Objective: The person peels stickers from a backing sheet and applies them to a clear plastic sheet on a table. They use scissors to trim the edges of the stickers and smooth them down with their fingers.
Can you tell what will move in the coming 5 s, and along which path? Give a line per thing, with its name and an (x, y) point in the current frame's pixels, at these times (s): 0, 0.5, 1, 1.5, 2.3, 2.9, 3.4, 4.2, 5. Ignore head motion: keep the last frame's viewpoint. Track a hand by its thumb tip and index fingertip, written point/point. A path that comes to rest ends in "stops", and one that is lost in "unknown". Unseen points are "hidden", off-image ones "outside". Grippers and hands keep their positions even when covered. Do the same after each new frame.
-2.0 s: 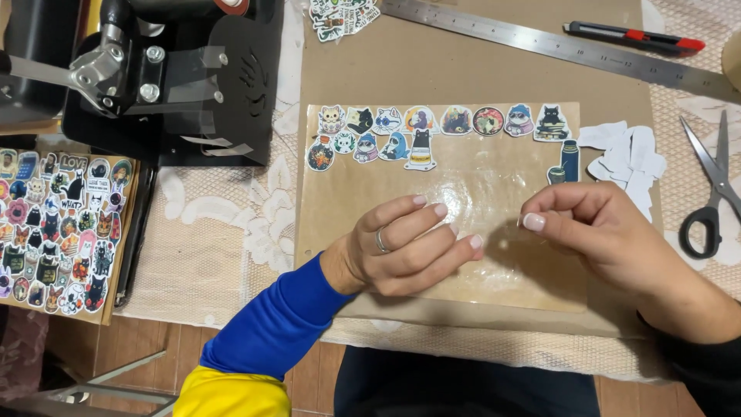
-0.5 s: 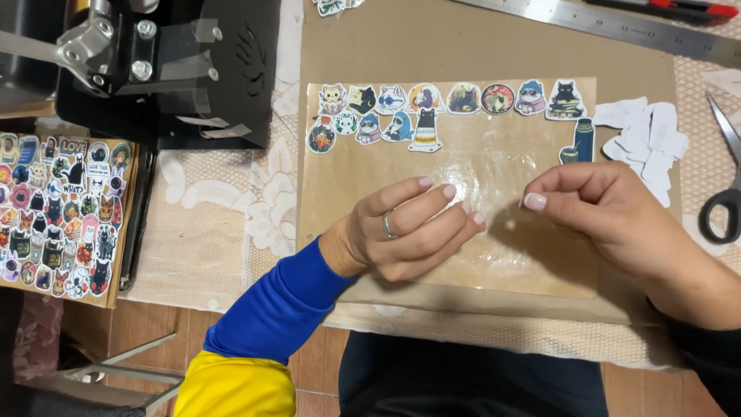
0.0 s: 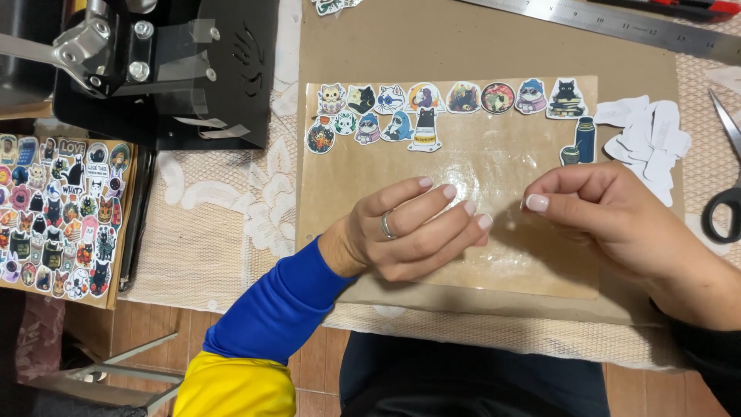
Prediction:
clear tape strip: (507, 207) (504, 202) (504, 202) (502, 202) (501, 194) (494, 195) (495, 192) stops
left hand: (477, 228)/(484, 223) (473, 211)/(474, 214) (479, 206)/(480, 160) (479, 205)/(490, 183) (473, 197)/(481, 163) (470, 197)/(483, 169) (471, 197)/(482, 170) (472, 195)/(484, 184) (479, 193)/(484, 181)
right hand: (530, 202)/(520, 214) (533, 207)/(529, 205) (524, 210)/(535, 202) (525, 208)/(527, 204) (519, 208)/(513, 178) (517, 197)/(514, 164) (509, 200)/(513, 192) (516, 202)/(520, 194) (516, 191)/(523, 185)

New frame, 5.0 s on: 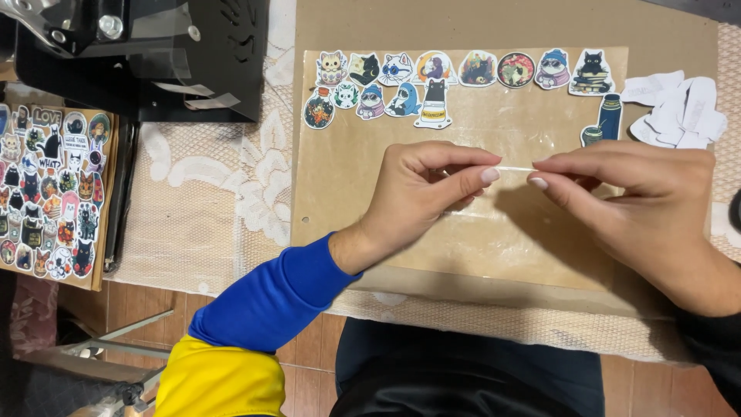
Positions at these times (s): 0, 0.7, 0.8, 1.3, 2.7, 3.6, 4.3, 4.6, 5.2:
clear tape strip: (515, 169) (515, 167) (519, 171) (500, 158) (610, 237) (590, 144) hidden hidden hidden
black-handled scissors: (735, 208) (735, 208) (735, 208) outside (627, 306) (648, 378) outside outside outside
left hand: (494, 175)/(499, 162) (495, 174)/(501, 166) (492, 175)/(495, 165) (484, 161)/(485, 149) (583, 244)/(566, 231) (567, 239)/(566, 138) (494, 157)/(490, 99) (473, 127)/(463, 82) (452, 120)/(447, 80)
right hand: (534, 174)/(542, 168) (536, 176)/(532, 168) (556, 189)/(560, 122) outside (516, 322)/(545, 285) outside/(552, 378) outside (719, 131)/(726, 115) (643, 100)/(642, 97)

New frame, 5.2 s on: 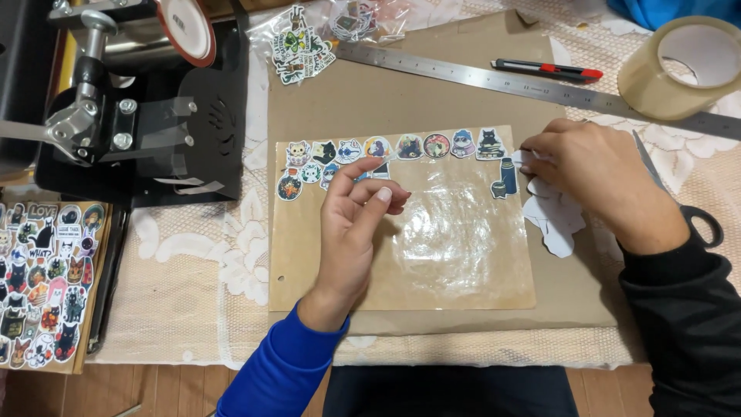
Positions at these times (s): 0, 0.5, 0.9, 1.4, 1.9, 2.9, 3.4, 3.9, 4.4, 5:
clear tape strip: hidden hidden hidden (301, 138) (353, 142) (375, 155) (380, 157) (408, 161) (424, 154) (404, 145)
mate word sticker: hidden hidden hidden (565, 142) (547, 134) (430, 253) stops
mate word sticker: hidden hidden hidden hidden hidden (565, 136) (531, 168) (437, 228) (428, 245) (428, 245)
left hand: (385, 191)/(379, 164) (395, 196)/(389, 168) (396, 197)/(388, 168) (328, 184)/(299, 145) (364, 193)/(345, 154) (385, 208)/(366, 166) (401, 211)/(377, 165) (425, 230)/(407, 172) (428, 239)/(418, 168) (430, 224)/(397, 159)
right hand: (529, 162)/(530, 160) (555, 147)/(550, 137) (544, 158)/(551, 153) (564, 148)/(566, 131) (568, 123)/(565, 115) (564, 148)/(592, 135) (546, 154)/(552, 162) (478, 234)/(471, 223) (580, 206)/(605, 174) (590, 191)/(614, 169)

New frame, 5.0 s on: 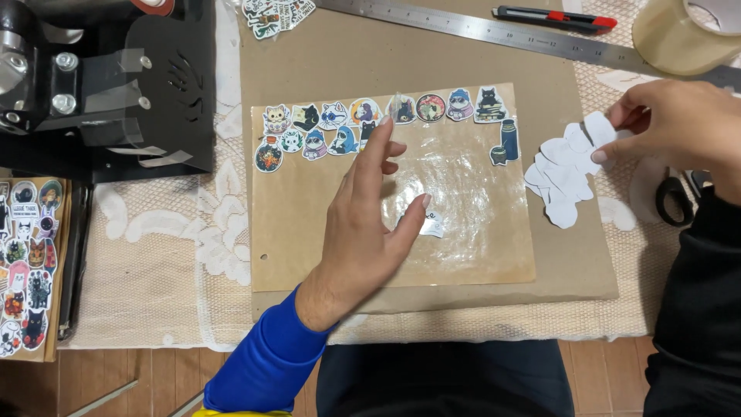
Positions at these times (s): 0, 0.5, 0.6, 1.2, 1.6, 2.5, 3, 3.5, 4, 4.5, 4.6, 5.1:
clear tape strip: (394, 107) (383, 106) (371, 108) (389, 111) (376, 113) (385, 113) (383, 110) (419, 129) (428, 126) (408, 114) (404, 117) (394, 119)
blue thermos sticker: (600, 129) (588, 72) (484, 145) (434, 216) (475, 172) (464, 235) stops
blue thermos sticker: hidden hidden hidden hidden hidden (598, 141) (591, 128) (448, 225) (429, 225) (429, 225) (429, 225) hidden
blue thermos sticker: hidden hidden hidden hidden hidden hidden hidden (591, 144) (591, 144) (605, 129) (592, 113) (430, 225)
left hand: (423, 198)/(385, 124) (405, 192)/(372, 122) (397, 184)/(360, 118) (422, 201)/(379, 123) (404, 186)/(372, 122) (410, 186)/(377, 123) (408, 185)/(375, 122) (443, 213)/(409, 139) (426, 216)/(419, 137) (428, 200)/(397, 130) (425, 198)/(394, 130) (411, 191)/(387, 132)
right hand: (594, 158)/(621, 134) (605, 89)/(586, 82) (535, 144)/(514, 139) (462, 234)/(446, 237) (497, 183)/(475, 188) (594, 174)/(603, 119) (614, 131)/(619, 110) (478, 258)/(463, 251) (590, 158)/(602, 111) (602, 132)/(618, 116) (597, 123)/(606, 112) (463, 254)/(448, 235)

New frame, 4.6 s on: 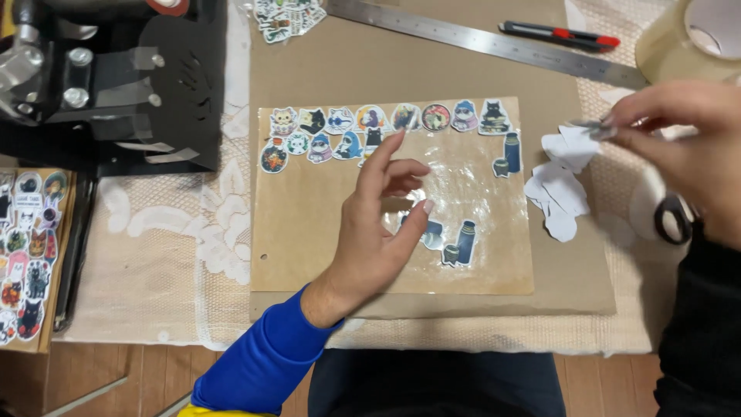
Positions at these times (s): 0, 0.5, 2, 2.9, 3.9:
blue thermos sticker: (594, 127) (431, 231) hidden hidden (421, 236)
blue LOVE sticker: hidden hidden (495, 185) (493, 183) (469, 219)
left hand: (427, 203)/(399, 135) (413, 196)/(392, 137) (444, 235)/(459, 196) (460, 240)/(472, 192) (511, 303)/(525, 317)
right hand: (598, 137)/(607, 126) (462, 261)/(448, 241) (512, 190)/(511, 180) (503, 197)/(511, 198) (484, 226)/(497, 234)

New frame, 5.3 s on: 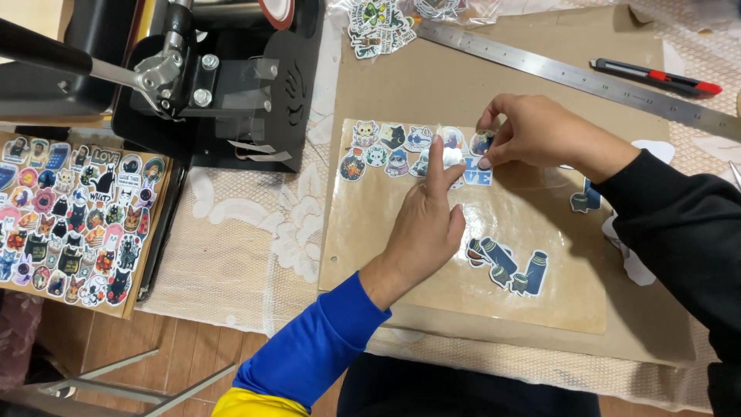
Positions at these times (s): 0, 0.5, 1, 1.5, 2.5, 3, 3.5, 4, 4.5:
clear tape strip: (440, 132) (447, 134) (445, 136) (479, 197) (462, 179) (498, 209) (552, 270) (558, 261) (563, 260)
black-handled scissors: (735, 176) (735, 176) (735, 176) (735, 176) hidden hidden (577, 368) (588, 356) (598, 347)
left hand: (455, 210)/(437, 141) (463, 214)/(447, 143) (460, 213)/(443, 144) (471, 199)/(476, 192) (452, 181)/(458, 168) (479, 214)/(488, 198) (536, 277)/(543, 267) (542, 267)/(547, 258) (528, 259)/(541, 239)
right hand: (487, 164)/(484, 133) (487, 162)/(487, 131) (515, 147)/(527, 121) outside unknown

